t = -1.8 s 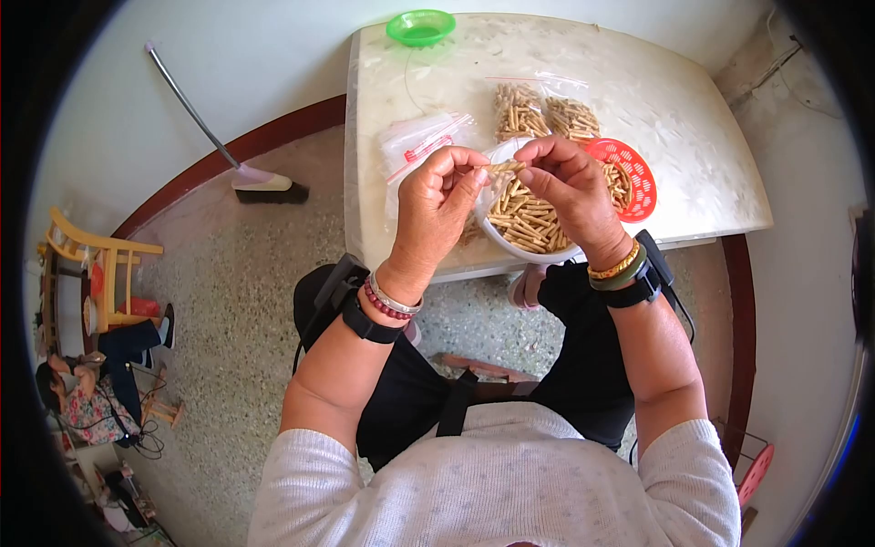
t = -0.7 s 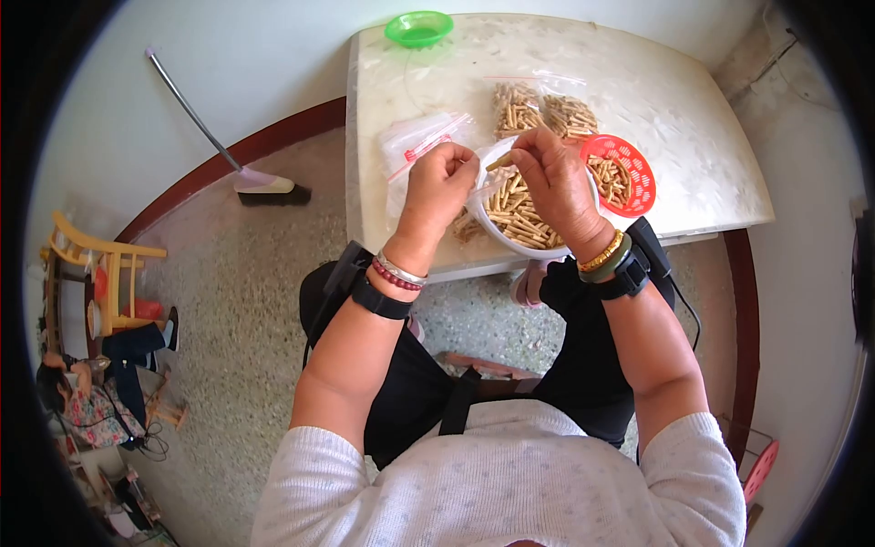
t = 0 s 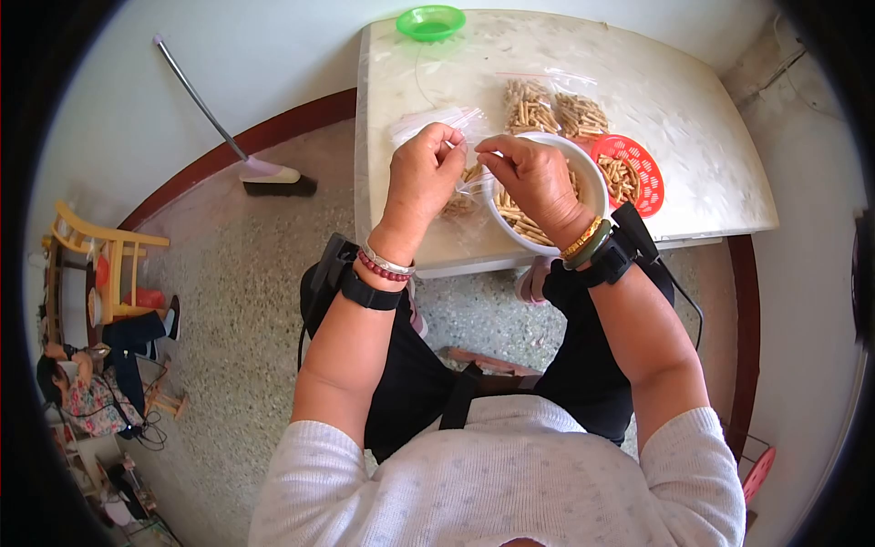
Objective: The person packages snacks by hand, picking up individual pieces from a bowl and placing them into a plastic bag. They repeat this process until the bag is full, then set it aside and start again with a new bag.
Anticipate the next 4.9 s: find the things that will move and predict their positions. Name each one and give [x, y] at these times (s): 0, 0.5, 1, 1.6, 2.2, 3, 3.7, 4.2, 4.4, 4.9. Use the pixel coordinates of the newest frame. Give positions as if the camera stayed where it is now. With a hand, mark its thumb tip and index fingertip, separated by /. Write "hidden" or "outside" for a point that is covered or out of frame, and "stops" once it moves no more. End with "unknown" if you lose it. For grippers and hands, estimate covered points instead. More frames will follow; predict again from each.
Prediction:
open clear zip bag: [466, 181] [477, 176] [493, 183] [495, 180] [498, 179] [497, 181] [466, 188] [462, 173] [471, 176] [481, 179]
tan snack stick: hidden hidden hidden [534, 177] [518, 177] [521, 174] [488, 167] hidden hidden hidden
left hand: [461, 146]/[458, 145] [477, 161]/[474, 142] [523, 211]/[538, 191] [513, 176]/[512, 169] [511, 183]/[507, 171] [499, 169]/[502, 168] [465, 150]/[462, 151] [445, 135]/[444, 134] [466, 152]/[464, 143] [476, 160]/[477, 145]
right hand: [485, 160]/[482, 149] [550, 169]/[550, 171] [555, 206]/[555, 209] [533, 183]/[537, 171] [530, 189]/[530, 171] [535, 181]/[536, 172] [505, 162]/[509, 157] [523, 126]/[518, 116] [543, 165]/[543, 163] [539, 236]/[536, 226]

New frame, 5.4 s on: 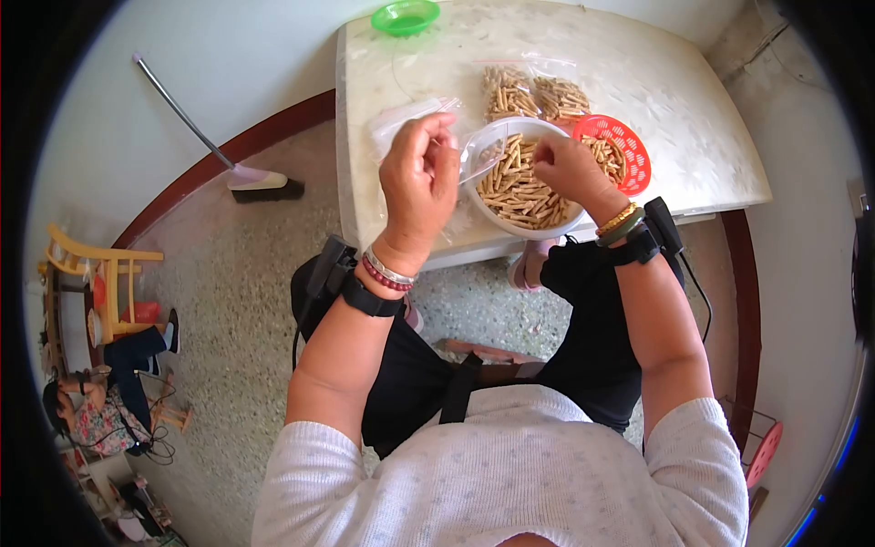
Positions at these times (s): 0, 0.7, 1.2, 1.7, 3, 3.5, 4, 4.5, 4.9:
open clear zip bag: [469, 164] [482, 171] [483, 167] [487, 170] [474, 171] [476, 167] [476, 170] [466, 186] [449, 174]
tan snack stick: hidden [508, 141] [502, 139] [495, 140] [484, 142] [489, 139] [489, 140] [491, 158] [466, 142]
left hand: [450, 137]/[449, 121] [495, 152]/[494, 145] [481, 146]/[481, 139] [486, 151]/[483, 141] [467, 151]/[468, 141] [474, 143]/[473, 132] [474, 145]/[473, 145] [484, 162]/[479, 168] [445, 136]/[444, 145]
right hand: [539, 166]/[540, 161] [519, 143]/[519, 140] [538, 117]/[533, 126] [514, 127]/[510, 153] [501, 140]/[497, 143] [504, 139]/[501, 141] [502, 142]/[500, 137] [509, 148]/[508, 154] [481, 137]/[485, 139]

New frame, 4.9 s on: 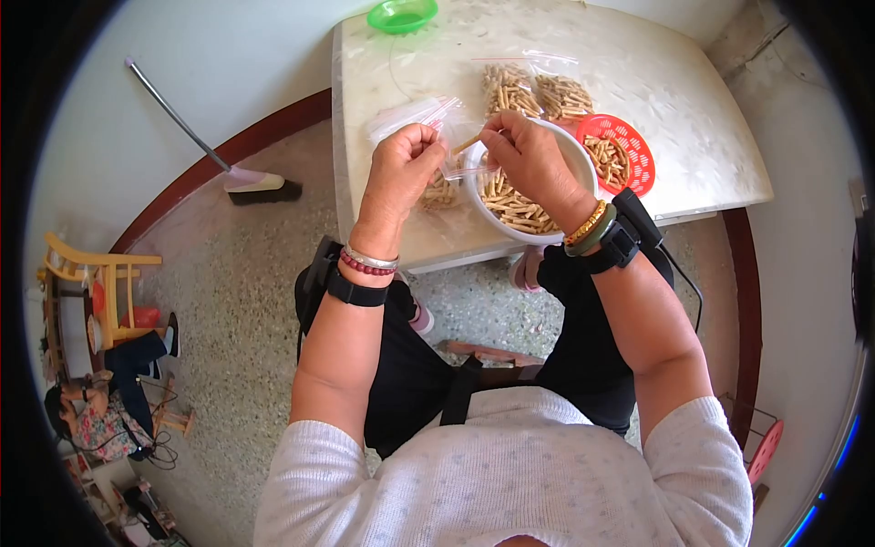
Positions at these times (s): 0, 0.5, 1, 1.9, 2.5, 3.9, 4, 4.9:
open clear zip bag: [448, 178] [462, 176] [475, 180] [473, 171] [455, 177] stops
left hand: [444, 138]/[443, 147] [461, 154]/[461, 135] [494, 155]/[482, 156] [476, 151]/[465, 137] [450, 143]/[451, 144] stops
right hand: [482, 139]/[486, 141] [521, 106]/[507, 121] [490, 139]/[483, 126] [497, 139]/[501, 140] [497, 150]/[500, 141] [535, 185]/[533, 181] [547, 177]/[545, 176] [524, 202]/[520, 202]

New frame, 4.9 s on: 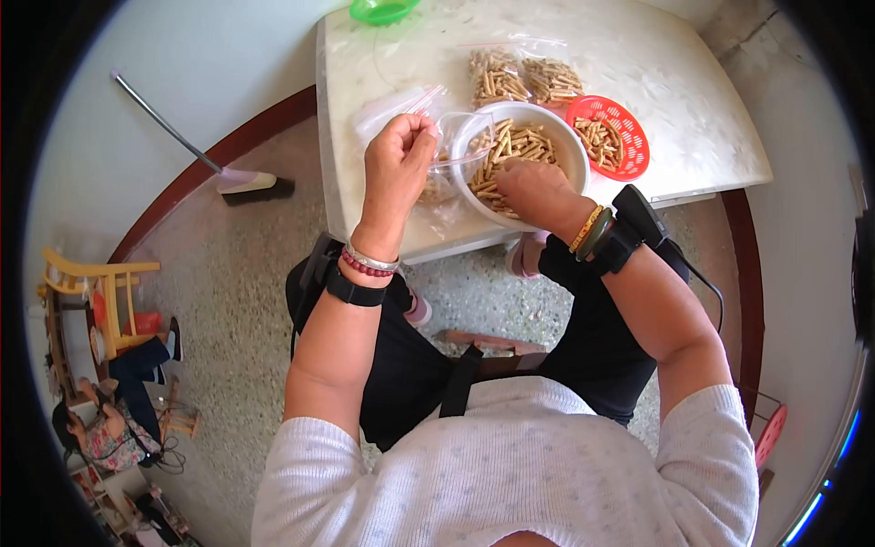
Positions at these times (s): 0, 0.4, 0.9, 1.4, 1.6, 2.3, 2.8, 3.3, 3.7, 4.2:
tan snack stick: hidden [549, 112] [570, 97] [578, 86] [597, 91] [611, 125] hidden hidden hidden hidden
right hand: [514, 189]/[511, 190] [557, 101]/[544, 88] [591, 91]/[581, 82] [602, 85]/[597, 96] [618, 82]/[613, 99] [611, 116]/[620, 130] [578, 105]/[575, 101] [504, 165]/[492, 137] [500, 163]/[480, 144] [500, 165]/[486, 151]

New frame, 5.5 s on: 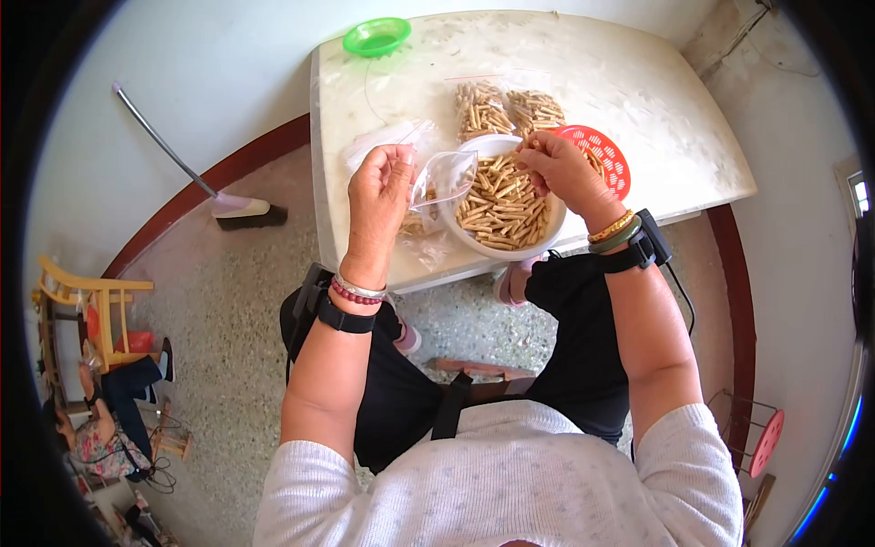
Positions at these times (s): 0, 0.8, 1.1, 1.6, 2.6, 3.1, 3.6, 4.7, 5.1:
open clear zip bag: [429, 202] [431, 201] [443, 192] [470, 187] [452, 182] [455, 184] [452, 193] [451, 189] [426, 197]
tan snack stick: hidden [536, 133] [519, 123] [521, 124] [470, 138] [475, 144] [482, 152] [469, 151] [476, 149]
tan snack stick: hidden [548, 151] [525, 148] [517, 165] hidden hidden hidden hidden hidden
left hand: [410, 150]/[415, 159] [402, 148]/[407, 153] [435, 148]/[437, 135] [494, 146]/[490, 138] [449, 150]/[445, 136] [459, 153]/[457, 131] [460, 144]/[464, 148] [455, 156]/[458, 125] [397, 138]/[393, 129]
right hand: [519, 154]/[518, 159] [550, 121]/[540, 132] [538, 112]/[523, 120] [522, 132]/[504, 138] [518, 135]/[507, 147] [497, 143]/[489, 152] [494, 155]/[486, 144] [495, 149]/[485, 167] [498, 150]/[498, 150]

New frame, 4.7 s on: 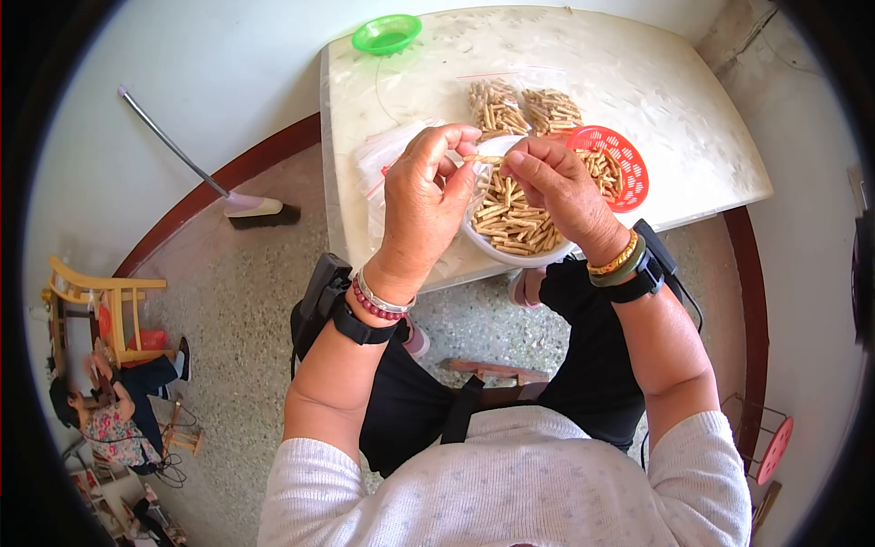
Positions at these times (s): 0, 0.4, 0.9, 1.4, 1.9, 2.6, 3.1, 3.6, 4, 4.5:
open clear zip bag: [468, 198] [442, 205] [442, 207] [438, 206] [433, 200] [453, 201] [457, 202] [478, 189] stops
tan snack stick: [485, 159] [493, 154] [495, 152] [478, 180] [459, 176] hidden hidden hidden hidden hidden
left hand: [471, 164]/[474, 131] [411, 144]/[406, 135] [451, 181]/[439, 163] [433, 163]/[430, 164] [420, 153]/[420, 153] [443, 150]/[440, 142] [498, 172]/[500, 157] [482, 164]/[483, 149] [479, 162]/[479, 139] [488, 155]/[488, 145]
right hand: [513, 156]/[502, 174] [515, 156]/[515, 156] [517, 156]/[514, 148] [496, 174]/[491, 166] [477, 177]/[481, 166] [505, 175]/[495, 131] [498, 189]/[488, 113] [540, 173]/[523, 131] [531, 166]/[526, 153] [527, 155]/[530, 149]

